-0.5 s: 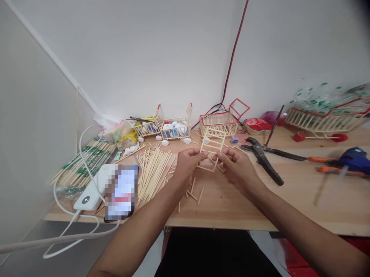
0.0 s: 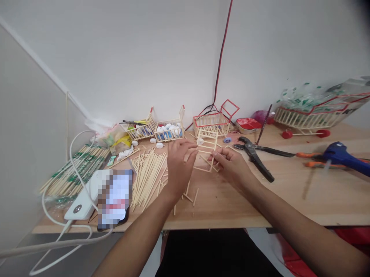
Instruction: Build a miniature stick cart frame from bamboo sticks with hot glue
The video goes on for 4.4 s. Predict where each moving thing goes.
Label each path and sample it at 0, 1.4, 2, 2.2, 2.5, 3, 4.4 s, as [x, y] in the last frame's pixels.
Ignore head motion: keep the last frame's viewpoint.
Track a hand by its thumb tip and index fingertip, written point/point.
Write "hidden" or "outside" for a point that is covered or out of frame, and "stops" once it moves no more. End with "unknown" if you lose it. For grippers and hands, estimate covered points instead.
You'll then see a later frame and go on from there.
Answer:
left hand: [197, 150]/[197, 144] [200, 154]/[199, 158] [199, 154]/[198, 158] [199, 154]/[199, 158] [199, 154]/[198, 158] [199, 155]/[199, 159] [198, 154]/[197, 153]

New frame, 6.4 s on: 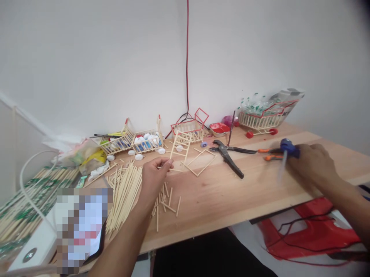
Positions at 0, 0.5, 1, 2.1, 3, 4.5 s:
ladder-like bamboo stick frame: [179, 151] [180, 152] [179, 151] [178, 152] [178, 152] [196, 160]
blue hot glue gun: [294, 150] [275, 149] [205, 165] [199, 164] [199, 165] [231, 139]
left hand: [173, 160]/[173, 163] [173, 159]/[173, 163] [172, 159]/[173, 165] [171, 159]/[173, 165] [171, 159]/[172, 165] [179, 165]/[180, 168]
right hand: [287, 153]/[294, 149] [268, 156]/[264, 159] [209, 170]/[211, 179] [204, 168]/[210, 181] [203, 170]/[212, 183] [236, 142]/[232, 151]

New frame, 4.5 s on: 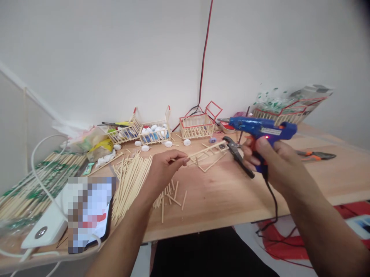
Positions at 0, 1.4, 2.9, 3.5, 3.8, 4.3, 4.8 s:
blue hot glue gun: [263, 132] [299, 156] [300, 160] stops
left hand: [188, 159]/[188, 162] [191, 162]/[187, 168] [194, 164]/[192, 169] [192, 160]/[190, 168] [192, 160]/[190, 168] [192, 160]/[190, 167] [196, 164]/[196, 169]
right hand: [255, 138]/[248, 148] [294, 159]/[298, 157] unknown

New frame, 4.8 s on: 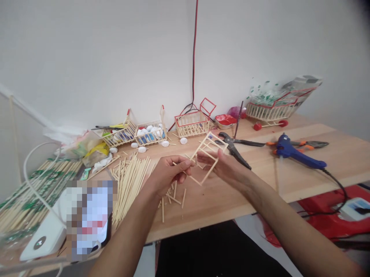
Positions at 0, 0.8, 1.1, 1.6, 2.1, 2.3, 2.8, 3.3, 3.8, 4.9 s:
ladder-like bamboo stick frame: [207, 157] [212, 162] [213, 162] [213, 163] [214, 164] [214, 166] [215, 168] [216, 169] [216, 169] [212, 166]
left hand: [193, 162]/[193, 167] [196, 165]/[195, 171] [196, 165]/[196, 171] [197, 166]/[193, 174] [197, 167]/[193, 174] [197, 167]/[196, 174] [197, 169]/[197, 175] [198, 169]/[198, 175] [198, 170]/[198, 176] [196, 166]/[194, 172]
right hand: [217, 149]/[199, 152] [201, 166]/[195, 166] [201, 167]/[198, 168] [203, 167]/[205, 170] [203, 167]/[205, 173] [204, 165]/[206, 176] [206, 166]/[208, 176] [207, 167]/[209, 176] [208, 168]/[209, 176] [208, 163]/[207, 172]

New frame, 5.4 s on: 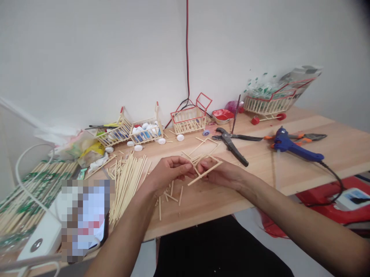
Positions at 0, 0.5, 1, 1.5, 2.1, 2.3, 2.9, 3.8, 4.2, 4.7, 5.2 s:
ladder-like bamboo stick frame: [203, 167] [202, 169] [206, 171] [208, 163] [200, 159] [198, 158] [200, 154] [196, 152] [195, 152] [192, 152] [191, 152]
left hand: [194, 167]/[193, 167] [194, 166]/[187, 168] [197, 172]/[189, 170] [195, 163]/[192, 166] [201, 164]/[196, 164] [197, 164]/[195, 160] [180, 152]/[183, 144] [194, 158]/[198, 156] [192, 158]/[197, 155] [192, 159]/[195, 155] [192, 158]/[193, 157]
right hand: [201, 164]/[201, 174] [201, 177]/[196, 178] [215, 187]/[205, 180] [212, 178]/[206, 180] [204, 173]/[199, 177] [203, 171]/[198, 175] [205, 165]/[200, 171] [202, 168]/[197, 174] [200, 168]/[196, 174] [197, 169]/[192, 173] [197, 169]/[190, 173]

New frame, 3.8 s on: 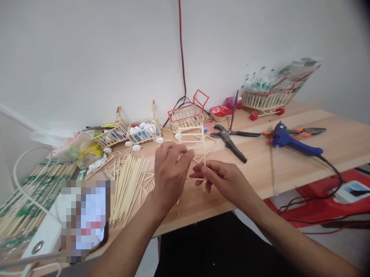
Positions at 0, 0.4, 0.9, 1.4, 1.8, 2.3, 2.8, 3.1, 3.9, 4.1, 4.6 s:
left hand: [191, 157]/[194, 155] [189, 157]/[194, 153] [189, 157]/[191, 154] [188, 156]/[190, 155] [188, 157]/[189, 156] [170, 148]/[170, 144] [186, 154]/[186, 158] [185, 154]/[184, 159] stops
right hand: [198, 166]/[195, 173] [197, 166]/[194, 173] [194, 167]/[189, 172] [193, 168]/[187, 172] [192, 169]/[186, 172] [197, 162]/[191, 167] [195, 164]/[191, 168] stops

